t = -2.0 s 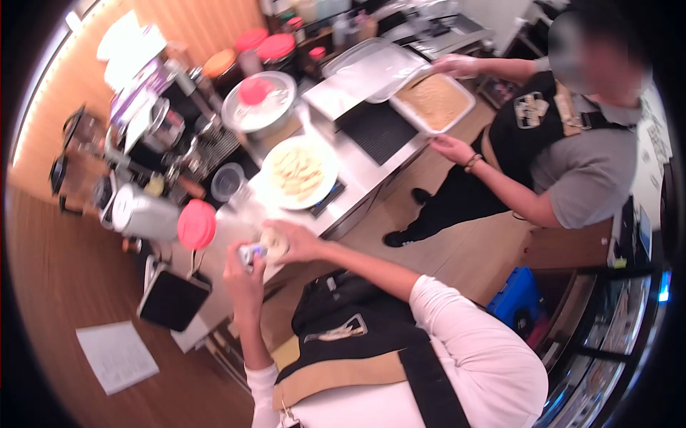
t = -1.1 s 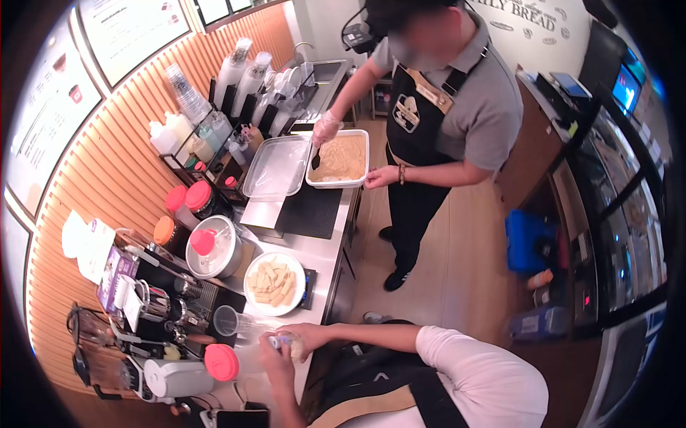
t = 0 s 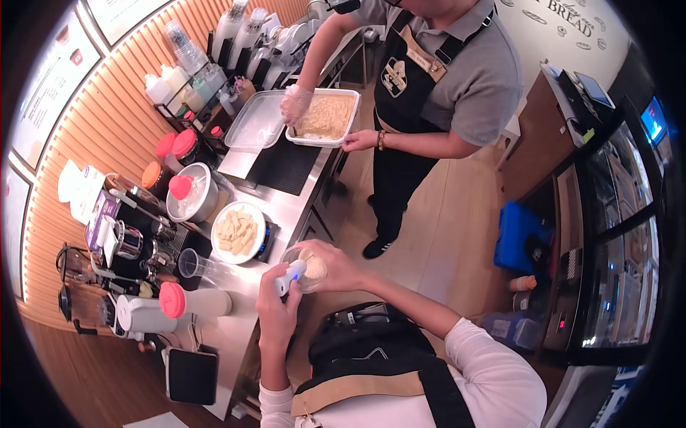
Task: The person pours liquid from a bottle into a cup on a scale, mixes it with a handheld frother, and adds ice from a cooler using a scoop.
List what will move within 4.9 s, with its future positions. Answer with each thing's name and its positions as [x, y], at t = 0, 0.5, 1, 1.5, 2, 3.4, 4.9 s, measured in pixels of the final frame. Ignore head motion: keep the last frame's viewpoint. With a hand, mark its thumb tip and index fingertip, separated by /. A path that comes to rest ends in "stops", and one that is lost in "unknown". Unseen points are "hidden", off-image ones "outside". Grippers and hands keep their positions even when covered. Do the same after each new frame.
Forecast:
clear plastic cup with printed logo: [305, 267] [331, 272] [284, 291] [272, 303] [274, 295] [261, 318] [259, 329]
white handheld frother: [289, 278] [317, 295] [272, 334] [260, 347] [264, 353] [255, 364] [251, 372]
left hand: [294, 283]/[283, 269] [321, 303]/[312, 290] [282, 337]/[263, 331] [269, 351]/[251, 348] [275, 355]/[254, 353] [268, 365]/[246, 368] [259, 371]/[236, 370]
right hand: [306, 289]/[297, 247] [333, 294]/[323, 250] [289, 310]/[274, 269] [279, 320]/[260, 281] [281, 314]/[262, 274] [272, 334]/[248, 301] [272, 345]/[246, 312]

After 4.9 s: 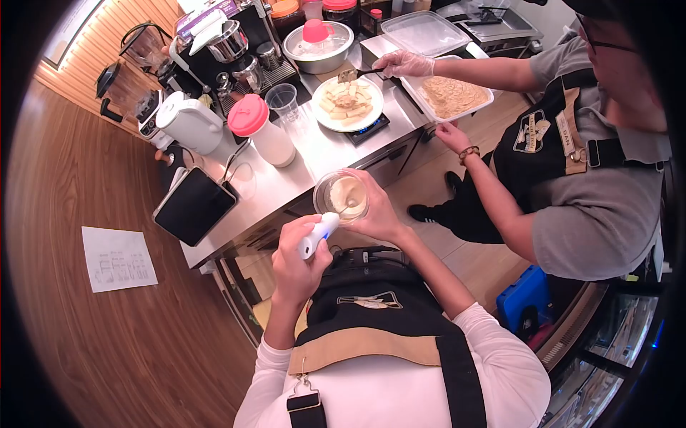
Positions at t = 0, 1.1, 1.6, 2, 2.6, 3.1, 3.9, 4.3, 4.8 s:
clear plastic cup with printed logo: [342, 196] [346, 196] [347, 195] [352, 191] [355, 186] [350, 189] stops
white handheld frother: [318, 234] [333, 231] [324, 228] [323, 227] [324, 233] [336, 236] [337, 230] stops
left hand: [323, 239]/[307, 222] [341, 236]/[323, 221] [329, 231]/[313, 218] [327, 231]/[311, 219] [327, 238]/[311, 228] [342, 244]/[324, 233] [347, 236]/[330, 226] [344, 232]/[327, 220] [338, 237]/[324, 227]
right hand: [339, 221]/[345, 171] [341, 218]/[346, 168] [340, 218]/[348, 167] [346, 213]/[355, 163] [348, 209]/[358, 159] [347, 213]/[352, 163] unknown

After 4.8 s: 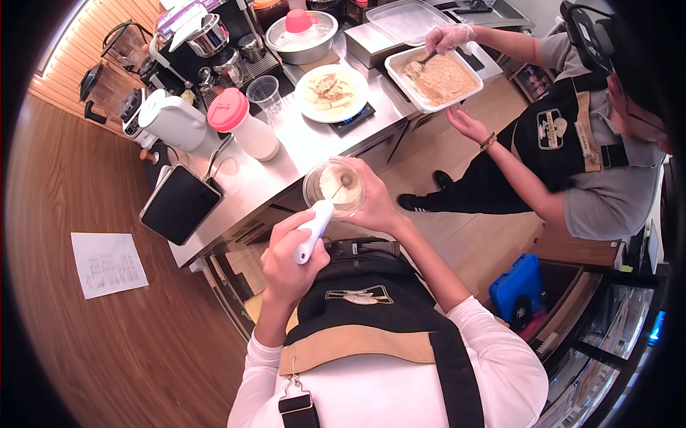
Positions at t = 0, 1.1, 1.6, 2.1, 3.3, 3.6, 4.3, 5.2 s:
white handheld frother: [314, 230] [309, 231] [310, 235] [309, 236] [329, 195] [321, 191] [316, 195] [306, 221]
left hand: [318, 237]/[302, 228] [312, 237]/[295, 227] [314, 241]/[296, 230] [315, 241]/[295, 233] [337, 200]/[326, 180] [328, 195]/[318, 177] [323, 201]/[310, 181] [310, 225]/[298, 210]

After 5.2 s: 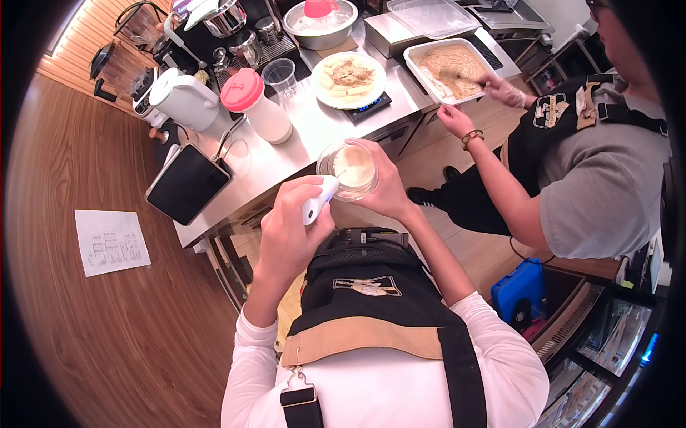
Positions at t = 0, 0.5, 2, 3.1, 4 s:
clear plastic cup with printed logo: [348, 170] [351, 167] [351, 163] [326, 122] [313, 121]
white handheld frother: [319, 199] [322, 202] [319, 182] [240, 173] [230, 164]
left hand: [323, 204]/[313, 186] [327, 206]/[316, 188] [323, 185]/[310, 160] [251, 170]/[241, 167] [314, 287]/[310, 293]
right hand: [342, 193]/[352, 141] [344, 189]/[355, 137] [344, 187]/[355, 133] [317, 145]/[331, 101] [305, 128]/[316, 92]

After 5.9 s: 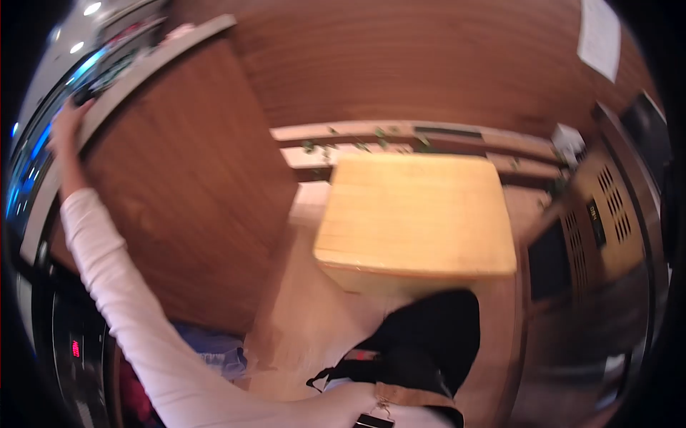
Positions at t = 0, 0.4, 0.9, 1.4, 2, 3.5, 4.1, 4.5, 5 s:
clear plastic cup with printed logo: hidden hidden hidden hidden hidden hidden hidden [629, 346] [600, 346]
yellow foam cooler lid: [414, 214] [414, 214] [414, 214] [433, 220] [441, 179] [529, 139] [514, 140] [524, 146] [504, 173]
left hand: [89, 101]/[73, 94] [80, 96]/[63, 85] [414, 276]/[424, 260] [422, 290]/[429, 290] [442, 193]/[468, 182] [532, 82]/[545, 77] [528, 85]/[541, 77] [541, 91]/[549, 72] [396, 244]/[386, 239]

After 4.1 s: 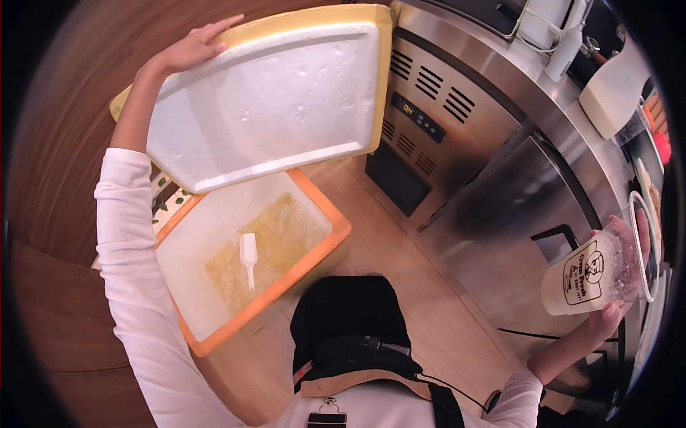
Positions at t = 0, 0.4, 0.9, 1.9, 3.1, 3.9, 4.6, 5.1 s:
clear plastic cup with printed logo: [592, 273] [561, 270] [508, 288] [486, 257] [459, 246] [480, 294] [440, 253] [288, 208]
yellow foam cooler lid: [263, 102] [264, 109] [240, 124] stops
white plastic ice scoop: [249, 255] [249, 255] [249, 255] [253, 241] [298, 241] [285, 220] [282, 218] [204, 209]
left hand: [224, 43]/[240, 18] [218, 47]/[219, 13] [241, 277]/[232, 278] [252, 261]/[247, 257] [287, 252]/[289, 253] [276, 231]/[275, 234] [268, 235]/[272, 236] [177, 222]/[182, 227]
right hand: [609, 304]/[637, 215] [577, 306]/[608, 211] [502, 320]/[563, 235] [485, 285]/[526, 209] [456, 270]/[498, 196] [471, 326]/[521, 246] [425, 282]/[456, 220] [292, 234]/[293, 180]

